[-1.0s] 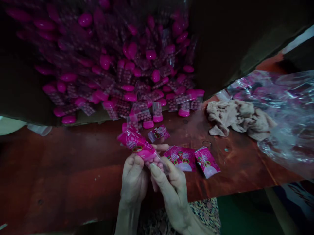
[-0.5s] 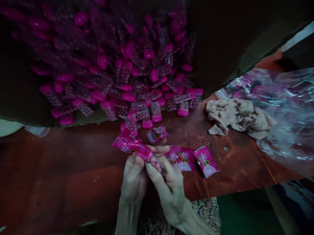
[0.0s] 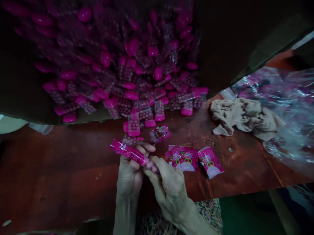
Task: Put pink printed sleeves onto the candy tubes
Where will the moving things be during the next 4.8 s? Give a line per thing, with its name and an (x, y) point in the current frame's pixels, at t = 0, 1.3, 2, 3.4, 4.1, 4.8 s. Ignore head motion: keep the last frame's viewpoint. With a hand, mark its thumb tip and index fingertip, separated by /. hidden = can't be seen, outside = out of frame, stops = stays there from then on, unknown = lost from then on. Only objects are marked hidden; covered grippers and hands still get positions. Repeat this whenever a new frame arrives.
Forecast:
pink printed sleeve: (128, 151) (141, 143) (135, 148) (133, 160) (145, 165) (141, 160)
clear candy tube with pink cap: (149, 164) (151, 160) (152, 162) (149, 172) (160, 173) (161, 168)
left hand: (134, 160)/(143, 152) (147, 155)/(150, 154) (135, 153)/(144, 149) (125, 156)/(116, 147) (139, 170)/(136, 168) (131, 156)/(128, 159)
right hand: (150, 168)/(147, 159) (155, 159)/(150, 171) (152, 162)/(153, 175) (147, 174)/(147, 183) (158, 173)/(155, 181) (151, 169)/(149, 168)

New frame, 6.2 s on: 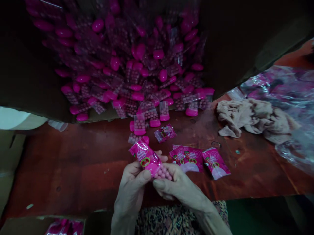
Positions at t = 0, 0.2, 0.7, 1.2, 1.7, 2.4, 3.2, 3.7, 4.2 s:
pink printed sleeve: (144, 155) (144, 155) (141, 152) (145, 150) (146, 149) (133, 149) (149, 153) (110, 174) hidden
clear candy tube with pink cap: (161, 171) (158, 170) (156, 169) (161, 163) (158, 167) (150, 163) (157, 161) (116, 176) hidden
left hand: (150, 169)/(156, 159) (149, 165)/(155, 157) (152, 161)/(152, 156) (152, 158)/(154, 153) (149, 159)/(154, 150) unknown
right hand: (155, 180)/(157, 184) (149, 177)/(154, 183) (152, 179)/(149, 168) (157, 172)/(157, 171) (153, 174)/(151, 168) (157, 169)/(154, 183) (158, 165)/(156, 174) (164, 172)/(167, 171) (238, 117)/(231, 125)

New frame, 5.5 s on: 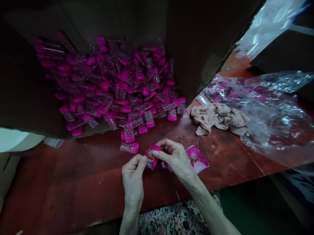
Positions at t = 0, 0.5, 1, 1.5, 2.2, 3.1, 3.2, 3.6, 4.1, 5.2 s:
pink printed sleeve: (153, 157) (136, 163) (112, 158) (117, 154) (123, 150) (128, 144) (128, 144) (129, 146) (125, 151) (127, 167)
clear candy tube with pink cap: (130, 148) (130, 148) (132, 149) (142, 147) (140, 160) (145, 155) (144, 155) (144, 157) (145, 157) (145, 178)
left hand: (145, 156)/(148, 160) (137, 163)/(133, 167) (111, 158)/(108, 157) (113, 154)/(112, 151) (124, 147)/(128, 147) (134, 148)/(137, 146) (133, 148)/(139, 147) (130, 152)/(137, 147) (134, 151)/(139, 145) (133, 170)/(146, 167)
right hand: (152, 152)/(155, 149) (139, 154)/(137, 153) (139, 155)/(130, 153) (145, 152)/(141, 139) (139, 160)/(137, 150) (139, 161)/(142, 148) (141, 161)/(141, 149) (140, 162)/(140, 151) (143, 161)/(141, 150) (139, 185)/(135, 169)

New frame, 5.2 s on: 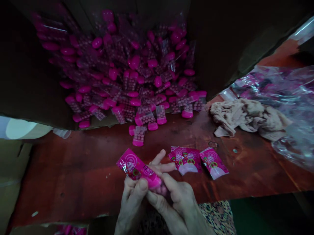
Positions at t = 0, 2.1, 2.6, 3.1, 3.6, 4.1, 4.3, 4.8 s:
pink printed sleeve: (136, 168) (126, 153) (142, 164) (149, 170) (142, 165) (142, 166) (137, 166) (145, 169)
clear candy tube with pink cap: (158, 185) (152, 164) hidden hidden hidden hidden hidden hidden
left hand: (146, 177)/(160, 173) (136, 159)/(141, 152) (138, 161)/(144, 153) (144, 165)/(146, 164) (136, 159)/(142, 161) (133, 157)/(138, 158) (128, 157)/(133, 155) (140, 161)/(141, 162)
right hand: (150, 192)/(146, 172) (150, 166)/(149, 159) (152, 169)/(153, 170) (164, 163)/(164, 168) (150, 170)/(150, 173) (163, 173)/(159, 175) (161, 169)/(159, 164) (163, 169)/(152, 167)

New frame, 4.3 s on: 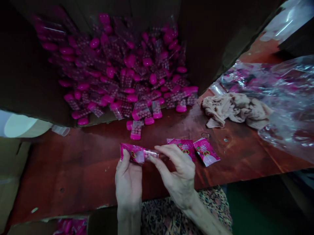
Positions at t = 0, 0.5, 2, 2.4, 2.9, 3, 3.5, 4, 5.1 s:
pink printed sleeve: (135, 154) (142, 156) (134, 150) (135, 145) (140, 142) (140, 142) (137, 141) (149, 146) hidden
left hand: (127, 148)/(131, 146) (138, 150)/(139, 152) (130, 145)/(132, 148) (143, 146)/(142, 145) (149, 145)/(152, 143) (150, 146)/(152, 143) (142, 144)/(148, 144) (153, 149)/(160, 151) unknown
right hand: (157, 155)/(154, 150) (159, 156)/(148, 154) (145, 159)/(150, 158) (148, 156)/(150, 152) (148, 159)/(148, 153) (149, 159)/(149, 152) (149, 166)/(148, 162) (151, 163)/(154, 171) (216, 110)/(214, 116)

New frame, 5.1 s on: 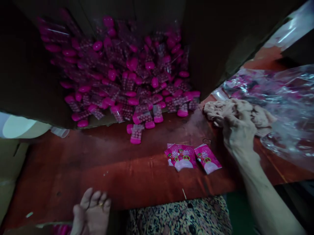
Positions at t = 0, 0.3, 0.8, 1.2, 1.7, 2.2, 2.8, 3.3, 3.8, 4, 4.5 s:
pink printed sleeve: (185, 157) (185, 157) (184, 158) (184, 160) (167, 156) (152, 153) (123, 157) (121, 150) (134, 144) (138, 142) (147, 140)
clear candy tube with pink cap: (136, 134) (136, 134) (136, 134) (136, 134) (136, 134) (136, 134) (132, 136) (148, 151) (156, 152) (160, 150) (163, 149)
right hand: (218, 116)/(215, 122) (215, 117)/(216, 116) (181, 144)/(186, 144) (181, 148)/(185, 154) (165, 159)/(164, 164) (161, 160)/(157, 158) (145, 144)/(128, 132) (139, 153)/(147, 147) (148, 152)/(154, 149) (152, 149)/(158, 146) (159, 151)/(161, 143)

